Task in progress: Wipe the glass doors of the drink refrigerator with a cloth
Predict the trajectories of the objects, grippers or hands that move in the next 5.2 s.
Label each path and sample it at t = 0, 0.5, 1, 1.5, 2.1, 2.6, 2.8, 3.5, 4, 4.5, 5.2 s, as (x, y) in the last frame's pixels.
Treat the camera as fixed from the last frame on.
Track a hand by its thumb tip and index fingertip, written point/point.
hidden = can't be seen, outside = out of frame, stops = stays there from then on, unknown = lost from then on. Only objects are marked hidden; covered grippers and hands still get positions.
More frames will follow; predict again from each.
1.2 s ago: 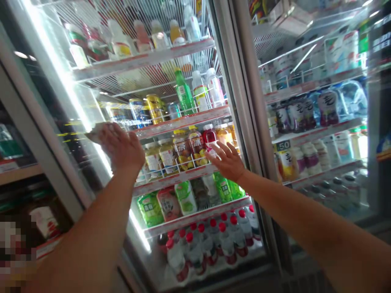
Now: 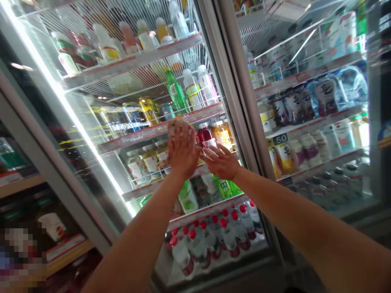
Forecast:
crumpled beige cloth: (178, 131) (116, 140) (157, 153) (127, 156) (188, 178) (112, 155) (91, 163) (197, 154) (193, 164) (143, 160) (171, 157)
left hand: (196, 146)/(190, 129) (143, 142)/(132, 129) (182, 164)/(171, 149) (156, 166)/(146, 151) (209, 193)/(203, 175) (144, 159)/(129, 146) (124, 158)/(103, 151) (191, 172)/(181, 151) (141, 167)/(123, 156) stops
right hand: (207, 166)/(199, 157) (206, 168)/(198, 157) (205, 169)/(199, 157) (206, 169)/(199, 157) (205, 169)/(199, 157) (206, 169)/(199, 157) (206, 169)/(199, 157) (204, 171)/(201, 154) (200, 171)/(188, 159) (146, 167)/(130, 155) (176, 167)/(162, 158)

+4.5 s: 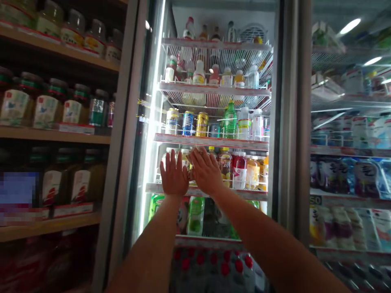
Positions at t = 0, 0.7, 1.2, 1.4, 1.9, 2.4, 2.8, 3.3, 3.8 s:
crumpled beige cloth: (195, 161) (217, 168) (226, 201) (233, 206) (226, 178) (228, 168) (218, 225) (221, 195) (232, 168)
right hand: (193, 168)/(189, 153) (217, 180)/(210, 166) (226, 212)/(220, 197) (234, 215)/(224, 202) (221, 189)/(220, 172) (227, 179)/(223, 163) (222, 237)/(210, 228) (221, 206)/(214, 191) (229, 180)/(227, 163)

